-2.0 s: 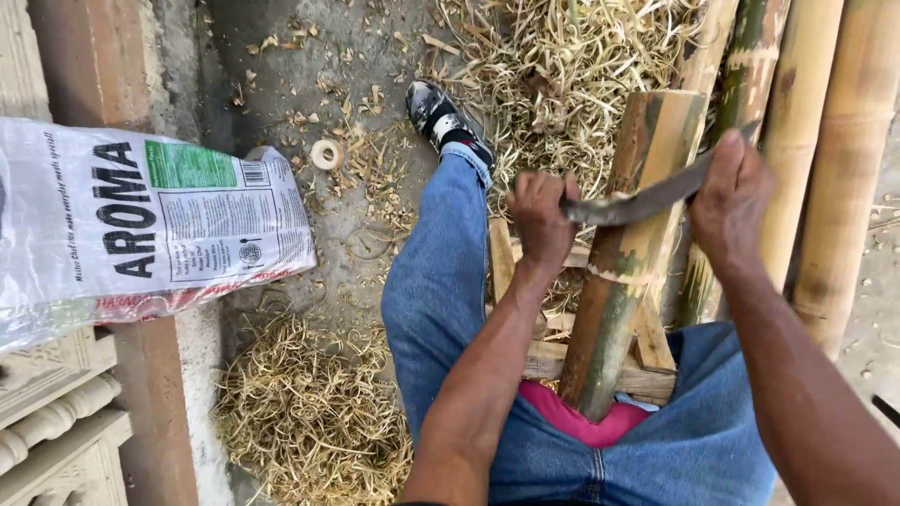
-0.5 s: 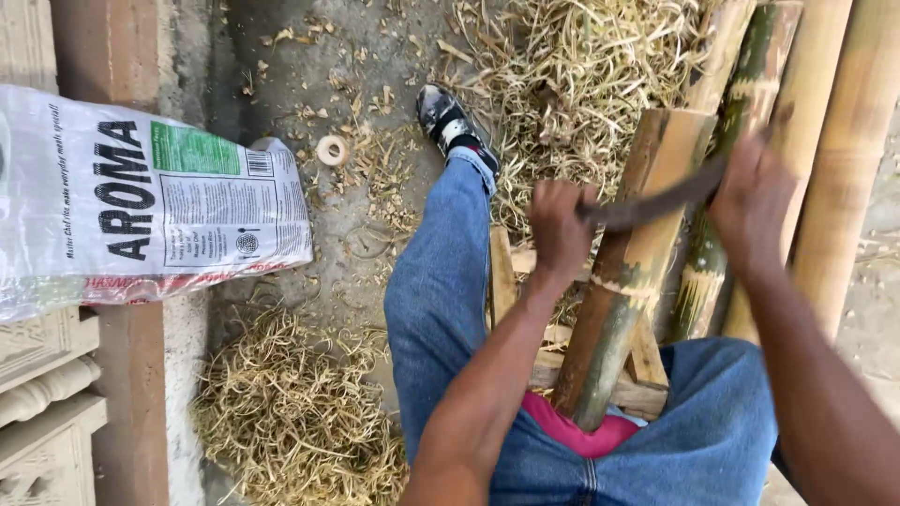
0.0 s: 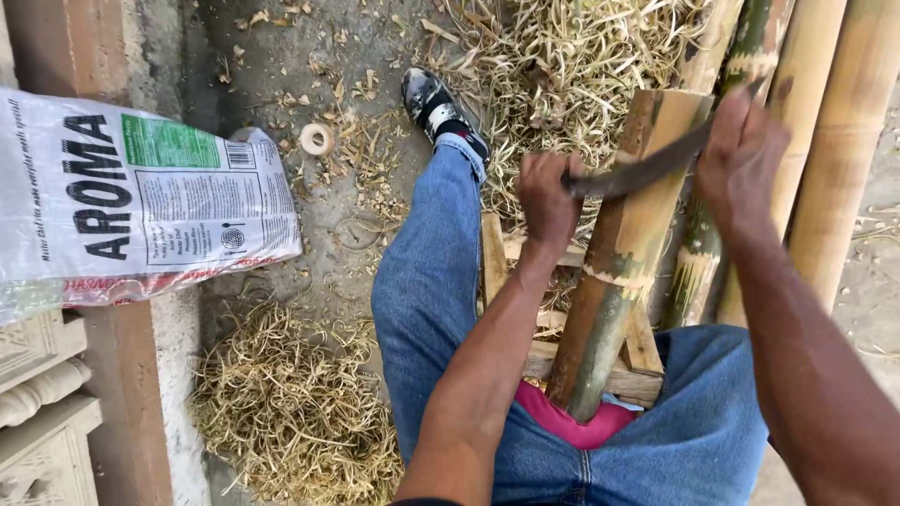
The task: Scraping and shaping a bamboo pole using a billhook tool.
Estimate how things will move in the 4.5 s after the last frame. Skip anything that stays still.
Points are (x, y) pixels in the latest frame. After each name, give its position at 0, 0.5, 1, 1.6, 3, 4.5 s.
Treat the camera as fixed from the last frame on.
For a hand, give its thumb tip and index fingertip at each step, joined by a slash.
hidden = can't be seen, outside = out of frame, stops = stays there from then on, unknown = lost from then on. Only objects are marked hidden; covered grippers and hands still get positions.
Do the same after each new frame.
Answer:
curved steel billhook: (640, 174) (580, 180) (550, 169) (624, 225) (681, 147) (645, 284)
short thick bamboo section: (624, 256) (624, 256) (607, 283) (619, 269) stops
left hand: (581, 152)/(572, 179) (607, 171)/(598, 187) (591, 214)/(591, 228) (580, 211)/(552, 232) (642, 105)/(635, 111) (627, 226)/(613, 242)
right hand: (744, 99)/(725, 134) (663, 206)/(715, 191) (575, 319)/(596, 279) (669, 281)/(655, 271) (800, 105)/(774, 127) (744, 247)/(704, 271)

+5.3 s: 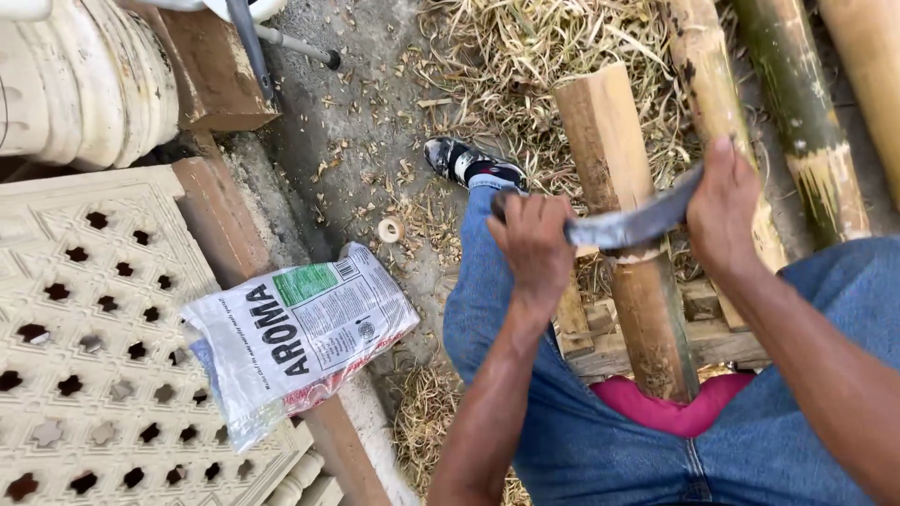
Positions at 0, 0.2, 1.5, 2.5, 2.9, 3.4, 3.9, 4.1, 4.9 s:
curved steel billhook: (626, 228) (637, 231) (579, 92) (577, 86) (611, 263) (583, 84) (615, 251) (605, 186) (602, 232)
left hand: (568, 198)/(564, 213) (578, 201)/(569, 223) (525, 98)/(522, 114) (516, 106)/(514, 116) (548, 247)/(546, 263) (529, 110)/(526, 124) (552, 238)/(552, 257) (541, 180)/(540, 200) (541, 222)/(543, 240)
right hand: (724, 137)/(701, 174) (733, 145)/(708, 176) outside/(668, 4) outside (678, 166)/(682, 198) outside (674, 157)/(683, 179) (673, 64)/(673, 92) (656, 123)/(666, 143)

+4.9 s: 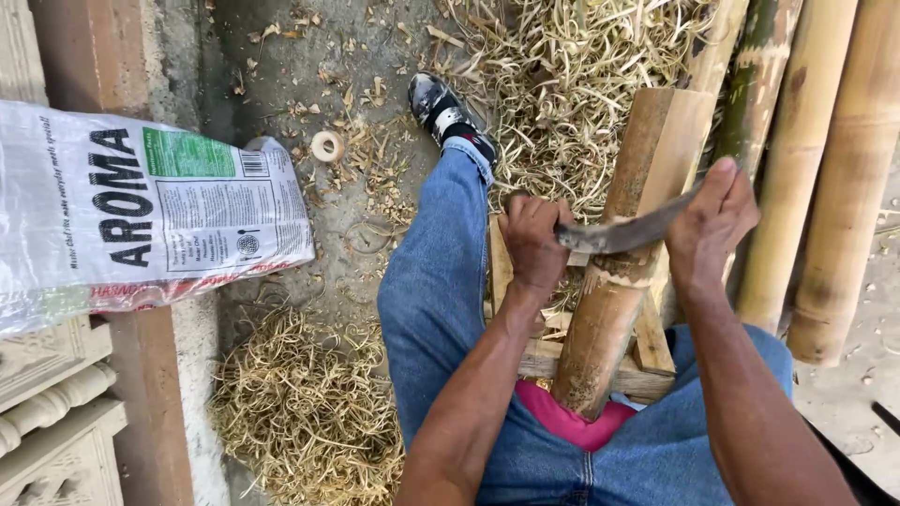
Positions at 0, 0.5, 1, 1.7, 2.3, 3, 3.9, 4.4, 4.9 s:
curved steel billhook: (622, 236) (649, 148) (627, 205) (624, 257) (648, 175) (656, 125) (545, 209) (576, 221) (616, 293)
short thick bamboo section: (626, 256) (626, 256) (626, 256) (626, 256) (626, 256) (626, 256) (622, 278) stops
left hand: (569, 201)/(560, 220) (595, 142)/(587, 154) (577, 181)/(569, 200) (576, 227)/(566, 245) (591, 172)/(590, 183) (605, 111)/(596, 129) (578, 255)/(584, 266) (559, 242)/(548, 265) (569, 244)/(557, 261)
right hand: (729, 160)/(710, 183) (759, 77)/(755, 69) (725, 140)/(729, 132) (720, 196)/(709, 212) (754, 115)/(747, 105) (795, 26)/(773, 45) (591, 267)/(639, 237) (630, 261)/(642, 236) (717, 250)/(684, 289)

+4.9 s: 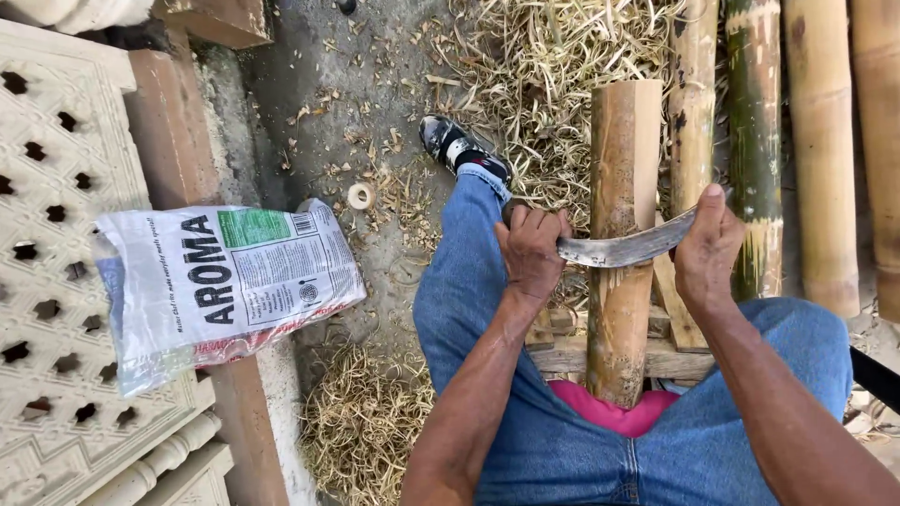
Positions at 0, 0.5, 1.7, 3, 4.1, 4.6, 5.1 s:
curved steel billhook: (626, 250) (629, 110) (633, 100) (638, 109) (641, 67) (628, 229) (628, 91)
left hand: (568, 215)/(561, 232) (570, 84)/(563, 100) (569, 87)/(568, 88) (574, 83)/(572, 90) (579, 65)/(576, 70) (571, 198)/(564, 217) (575, 94)/(571, 103)
right hand: (717, 187)/(698, 233) (744, 12)/(714, 80) (737, 6)/(715, 51) (751, 21)/(722, 69) outside/(725, 47) (716, 171)/(700, 218) outside/(705, 52)

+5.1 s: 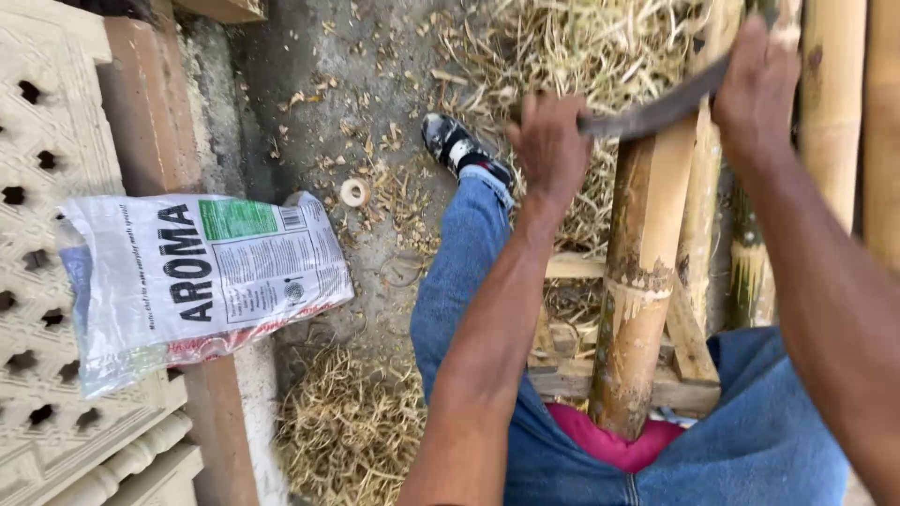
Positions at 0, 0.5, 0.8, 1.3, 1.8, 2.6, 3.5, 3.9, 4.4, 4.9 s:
curved steel billhook: (644, 118) (625, 261) (638, 165) (634, 270) (640, 124) (632, 209) (633, 215) (646, 147) (648, 125) (640, 235)
left hand: (587, 116)/(583, 125) (569, 224)/(560, 243) (591, 143)/(575, 158) (580, 236)/(575, 257) (584, 112)/(579, 130) (576, 191)/(571, 206) (591, 197)/(577, 210) (590, 156)/(582, 158) (591, 130)/(585, 136) (586, 204)/(576, 219)
right hand: (753, 30)/(728, 85) (712, 194)/(697, 240) (749, 79)/(728, 129) (720, 201)/(706, 242) (744, 14)/(738, 69) (714, 131)/(702, 171) (704, 135)/(700, 171) (743, 64)/(741, 111) (753, 54)/(739, 91) (740, 181)/(722, 227)

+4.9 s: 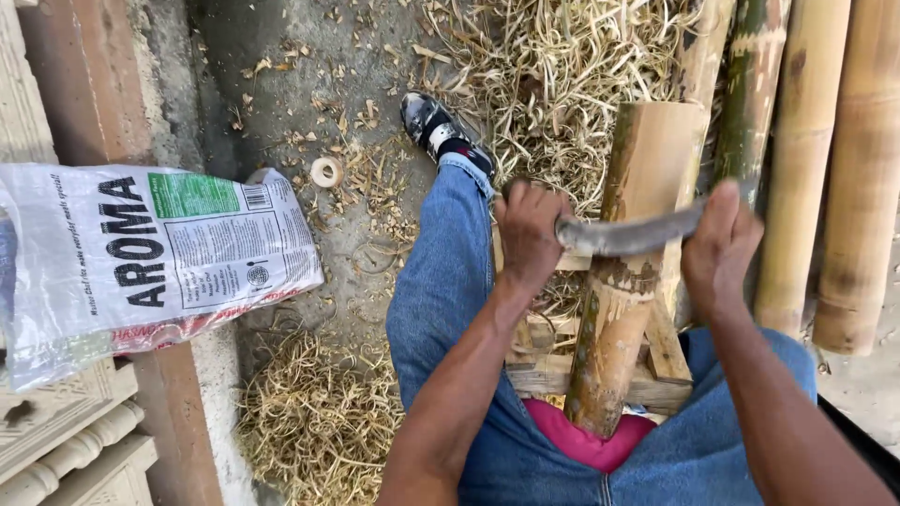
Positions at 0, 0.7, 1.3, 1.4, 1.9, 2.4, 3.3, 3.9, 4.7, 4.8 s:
curved steel billhook: (627, 236) (567, 200) (545, 255) (563, 235) (608, 289) (633, 123) (636, 152) (603, 285) (609, 275) (611, 281)
short thick bamboo section: (627, 267) (624, 269) (618, 301) (618, 295) (615, 272) stops
left hand: (576, 200)/(563, 215) (583, 241)/(582, 249) (567, 272)/(575, 289) (557, 263)/(556, 284) (561, 247)/(551, 260) (581, 90)/(575, 107) (584, 96)/(580, 109) (563, 227)/(552, 247) (571, 221)/(557, 237) (576, 219)/(562, 237)
right hand: (732, 190)/(707, 234) (582, 274)/(666, 236) (601, 302)/(616, 250) (605, 286)/(642, 254) (691, 250)/(664, 289) (761, 71)/(720, 115) (763, 93)/(718, 127) (694, 247)/(663, 288) stops

